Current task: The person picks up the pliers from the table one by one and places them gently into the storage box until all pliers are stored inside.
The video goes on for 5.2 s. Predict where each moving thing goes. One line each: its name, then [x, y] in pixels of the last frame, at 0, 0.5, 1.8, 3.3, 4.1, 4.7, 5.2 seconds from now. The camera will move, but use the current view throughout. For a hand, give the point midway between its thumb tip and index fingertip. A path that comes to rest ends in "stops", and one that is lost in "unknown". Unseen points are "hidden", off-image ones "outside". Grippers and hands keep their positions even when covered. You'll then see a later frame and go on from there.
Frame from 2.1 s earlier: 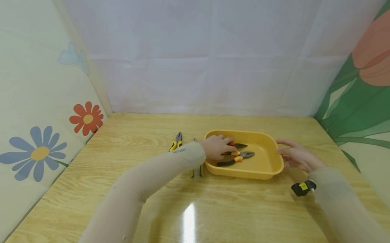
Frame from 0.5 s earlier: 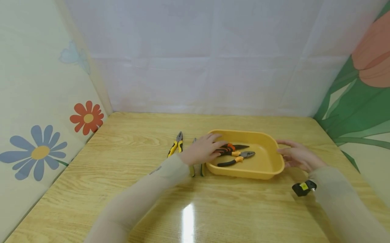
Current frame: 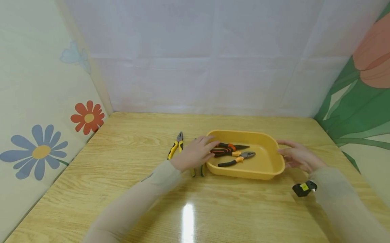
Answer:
left hand: [220, 150] [212, 150] [194, 155] [186, 156] [183, 156] [178, 151] [182, 153]

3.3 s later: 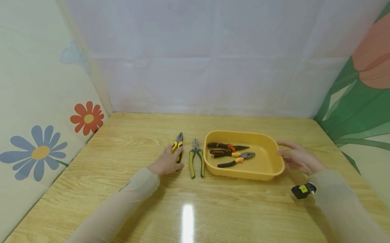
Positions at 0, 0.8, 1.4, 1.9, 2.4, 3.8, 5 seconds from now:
yellow and black pliers: [177, 145] [178, 144] [176, 144] [178, 147] [178, 146] [188, 147] [204, 150]
left hand: [186, 156] [182, 157] [177, 152] [181, 154] [179, 155] [189, 156] [202, 157]

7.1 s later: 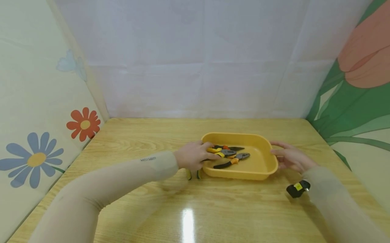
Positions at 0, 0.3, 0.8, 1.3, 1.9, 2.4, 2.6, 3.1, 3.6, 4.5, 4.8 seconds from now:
yellow and black pliers: [217, 153] [218, 152] [225, 152] [231, 153] [238, 159] stops
green-handled pliers: [194, 172] [194, 172] [194, 172] [194, 172] [194, 172] [194, 172] [194, 172] [194, 172] [194, 172] [187, 151] [188, 151]
left hand: [216, 161] [217, 159] [223, 160] [233, 162] [237, 163] [238, 165] [233, 161] [216, 155] [203, 153] [204, 165] [203, 163]

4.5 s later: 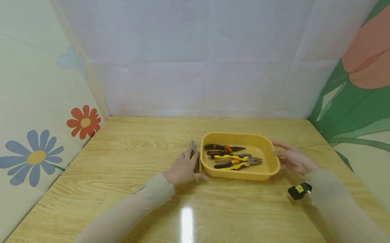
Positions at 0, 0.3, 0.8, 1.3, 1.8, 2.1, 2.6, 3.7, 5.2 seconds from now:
green-handled pliers: [194, 152] [194, 152] [194, 151] [194, 151] [192, 151] [190, 152] [184, 149] [191, 145] [209, 141]
left hand: [206, 165] [204, 163] [202, 162] [202, 162] [199, 158] [199, 160] [194, 158] [199, 154] [211, 152]

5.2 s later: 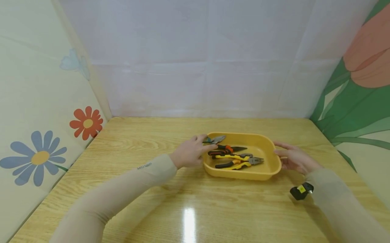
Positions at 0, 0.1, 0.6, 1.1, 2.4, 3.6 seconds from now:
green-handled pliers: [209, 140] [210, 140] [215, 138] [219, 139] [230, 144] [235, 147]
left hand: [212, 151] [213, 151] [216, 149] [221, 150] [232, 152] [238, 154]

